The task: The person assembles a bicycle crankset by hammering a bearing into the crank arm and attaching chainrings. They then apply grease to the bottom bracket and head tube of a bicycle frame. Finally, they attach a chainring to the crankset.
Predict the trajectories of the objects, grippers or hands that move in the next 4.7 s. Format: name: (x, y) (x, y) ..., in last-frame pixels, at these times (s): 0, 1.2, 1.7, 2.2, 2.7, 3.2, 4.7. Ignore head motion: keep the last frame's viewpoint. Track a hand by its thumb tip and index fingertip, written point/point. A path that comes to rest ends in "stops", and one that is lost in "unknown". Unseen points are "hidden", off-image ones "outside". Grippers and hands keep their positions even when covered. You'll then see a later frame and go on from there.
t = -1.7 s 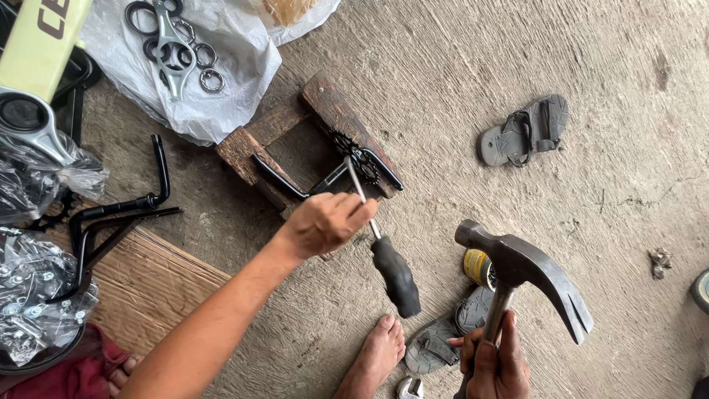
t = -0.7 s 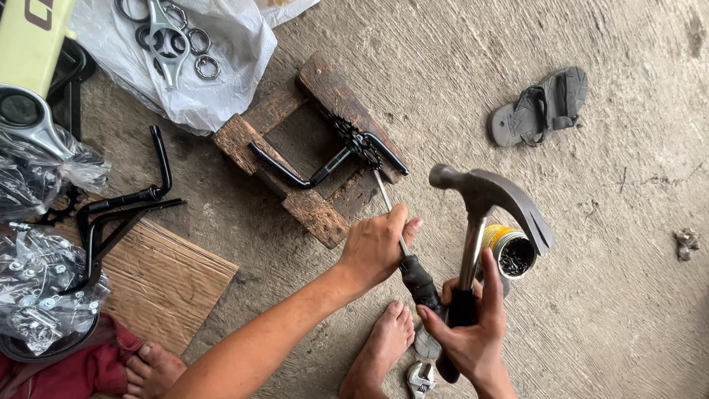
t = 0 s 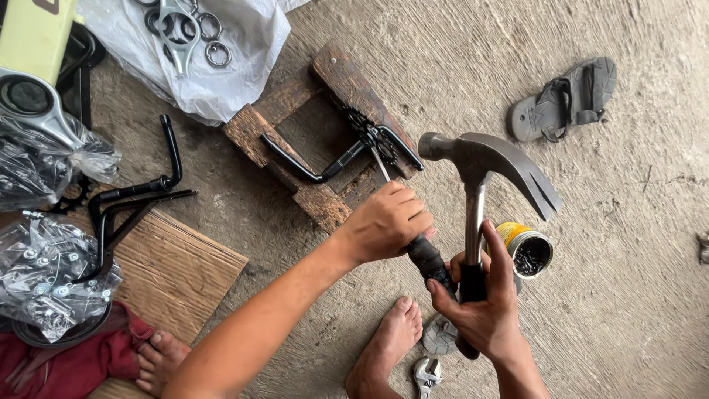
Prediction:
claw hammer: (474, 227) (597, 329) (579, 331) (562, 327) (514, 290) (511, 286) (480, 267)
screwdriver with black taped handle: (417, 242) (437, 209) (431, 209) (435, 206) (409, 194) (421, 214) (335, 125)
left hand: (434, 229)/(420, 225) (455, 181)/(440, 194) (452, 180)/(438, 191) (455, 176)/(443, 187) (432, 170)/(422, 180) (433, 195)/(420, 191) (365, 134)/(361, 124)
right hand: (432, 286)/(490, 224) (541, 343)/(555, 323) (568, 341)/(527, 344) (544, 355)/(534, 329) (516, 334)/(534, 310) (491, 315)/(492, 299) (471, 287)/(463, 280)

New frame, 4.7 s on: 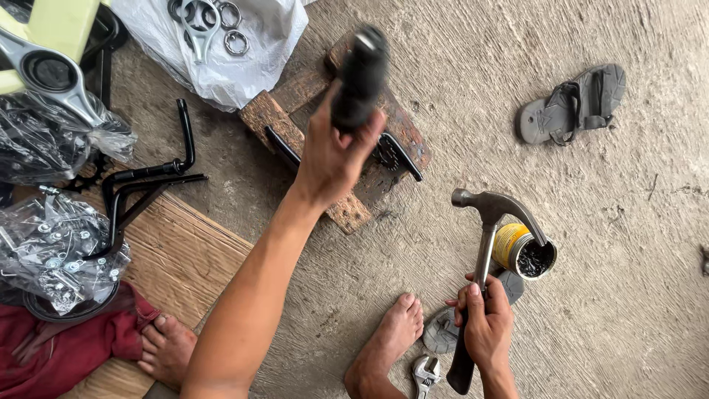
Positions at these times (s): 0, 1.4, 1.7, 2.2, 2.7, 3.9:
claw hammer: (483, 266) (579, 221) (573, 179) (475, 216) (446, 229) (454, 199)
screwdriver with black taped handle: (352, 109) (372, 77) (339, 88) (404, 257) (364, 290) (364, 290)
black one-piece crank with chainring: (382, 153) (382, 153) (382, 153) (382, 153) (382, 153) (389, 183)
left hand: (379, 122)/(374, 115) (393, 84)/(392, 121) (370, 95)/(378, 126) (398, 269)/(389, 262) (361, 175)/(349, 166) (389, 192)/(368, 165)
right hand: (474, 286)/(466, 279) (565, 260)/(556, 244) (560, 231)/(553, 207) (470, 239)/(483, 228) (426, 210)/(437, 196) (416, 212)/(421, 211)

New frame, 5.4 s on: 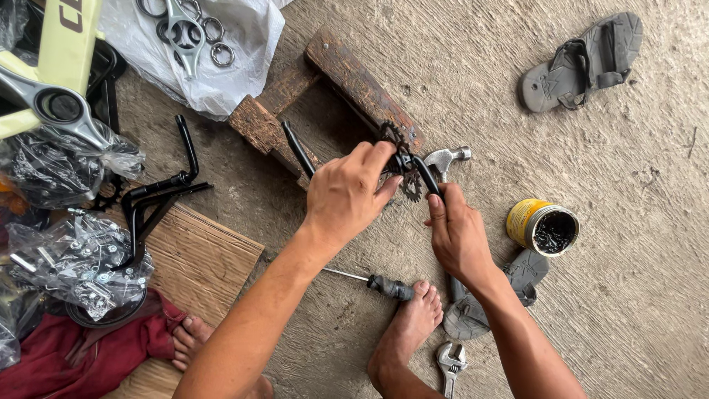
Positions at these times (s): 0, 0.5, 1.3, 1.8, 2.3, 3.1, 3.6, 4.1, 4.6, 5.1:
claw hammer: (445, 177) (445, 177) (445, 177) (445, 177) (445, 177) (445, 177) (445, 177) (442, 210) stops
screwdriver with black taped handle: (370, 280) (370, 280) (370, 280) (370, 280) (370, 280) (370, 280) (370, 280) (370, 280) (370, 280) (396, 224)
black one-piece crank with chainring: (390, 165) (388, 164) (385, 166) (388, 169) (403, 184) (422, 190) (355, 148) (342, 114) stops
left hand: (398, 179)/(385, 151) (402, 179)/(382, 148) (401, 176)/(385, 143) (399, 184)/(386, 149) (409, 201)/(401, 170) (423, 212)/(414, 169) (366, 160)/(346, 137) (355, 121)/(336, 109) (402, 225)/(405, 211) (407, 233)/(414, 212)
right hand: (430, 196)/(432, 197) (432, 199)/(435, 197) (439, 201)/(441, 199) (442, 205)/(444, 200) (436, 219)/(436, 222) (447, 228)/(428, 234) (436, 193)/(434, 173) (438, 241)/(456, 218) (442, 241)/(459, 222) (444, 241)/(459, 222)

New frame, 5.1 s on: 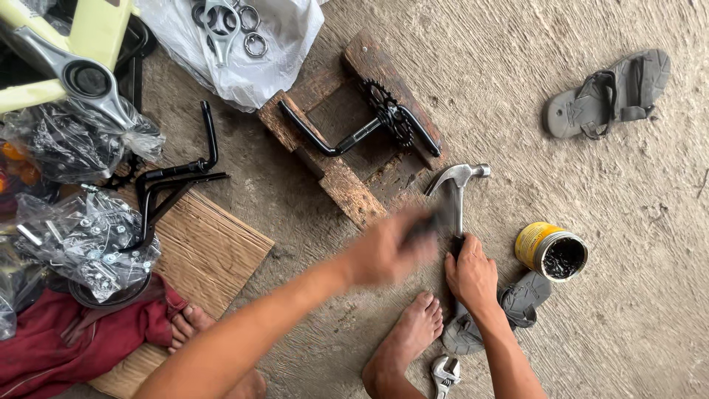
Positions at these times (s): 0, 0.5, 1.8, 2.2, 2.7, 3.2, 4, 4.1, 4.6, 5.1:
claw hammer: (458, 227) (457, 226) (541, 172) (660, 110) outside (539, 31) (519, 33) (514, 34) (521, 41) (519, 47)
screwdriver with black taped handle: (412, 235) (349, 60) hidden outside outside (335, 55) (343, 45) (342, 43) (341, 42) (345, 36)
left hand: (421, 244)/(429, 224) (356, 37)/(328, 6) outside outside outside (362, 54)/(322, 33) (373, 51)/(333, 27) (375, 50)/(335, 24) (378, 52)/(337, 22) (383, 50)/(343, 21)
right hand: (449, 254)/(466, 236) (450, 255)/(466, 237) (513, 204)/(499, 174) (623, 140)/(580, 122) outside (543, 81)/(527, 58) (534, 86)/(515, 64) (532, 87)/(513, 62) (534, 89)/(521, 63) (538, 92)/(525, 66)

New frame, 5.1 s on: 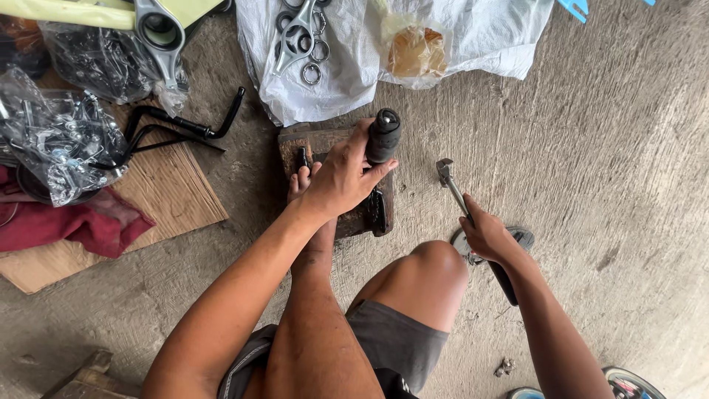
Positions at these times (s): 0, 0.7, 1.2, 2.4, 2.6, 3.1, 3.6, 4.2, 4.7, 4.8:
claw hammer: (465, 213) (460, 217) (458, 214) (625, 131) (512, 182) (526, 185) (554, 220) (653, 247) (641, 271) (489, 251)
screwdriver with black taped handle: (379, 152) (376, 155) (376, 151) (397, 167) (402, 174) (405, 185) (400, 189) (406, 203) stops
left hand: (395, 164)/(384, 128) (393, 165)/(382, 130) (393, 162)/(383, 127) (401, 189)/(400, 154) (406, 193)/(396, 147) (410, 200)/(409, 164) (408, 204)/(413, 176) (399, 218)/(417, 182) (401, 223)/(413, 190) (399, 224)/(414, 192)
right hand: (463, 219)/(468, 195) (458, 223)/(464, 196) (458, 224)/(464, 217) (588, 242)/(587, 165) (528, 246)/(518, 175) (551, 246)/(539, 177) (552, 274)/(559, 202) (592, 307)/(636, 240) (558, 324)/(596, 269) (513, 319)/(528, 262)

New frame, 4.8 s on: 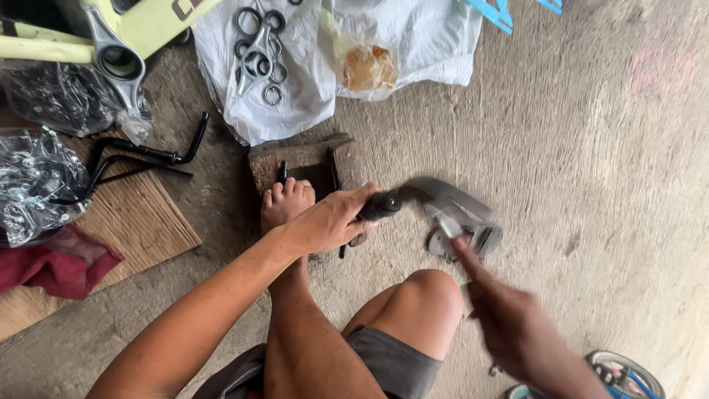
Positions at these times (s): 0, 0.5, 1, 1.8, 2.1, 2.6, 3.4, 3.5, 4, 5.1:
claw hammer: (456, 238) (451, 250) (456, 251) (530, 275) (471, 282) (447, 297) (445, 298) (442, 304) (637, 320) (473, 257)
screwdriver with black taped handle: (372, 208) (362, 209) (365, 214) (343, 188) (346, 201) (353, 207) (356, 223) (355, 227) (363, 221) (230, 214)
left hand: (372, 228)/(383, 195) (364, 227)/(373, 187) (365, 229)/(373, 199) (360, 199)/(355, 155) (360, 211)/(348, 181) (365, 218)/(361, 192) (367, 233)/(367, 210) (365, 235)/(367, 212) (369, 227)/(372, 201) (233, 231)/(220, 191)
right hand: (487, 300)/(491, 243) (468, 296)/(471, 241) (467, 312)/(475, 263) (519, 320)/(543, 276) (468, 315)/(482, 275) (444, 322)/(455, 283) (441, 330)/(455, 291) (437, 334)/(452, 295) (506, 348)/(505, 320) (462, 268)/(478, 238)

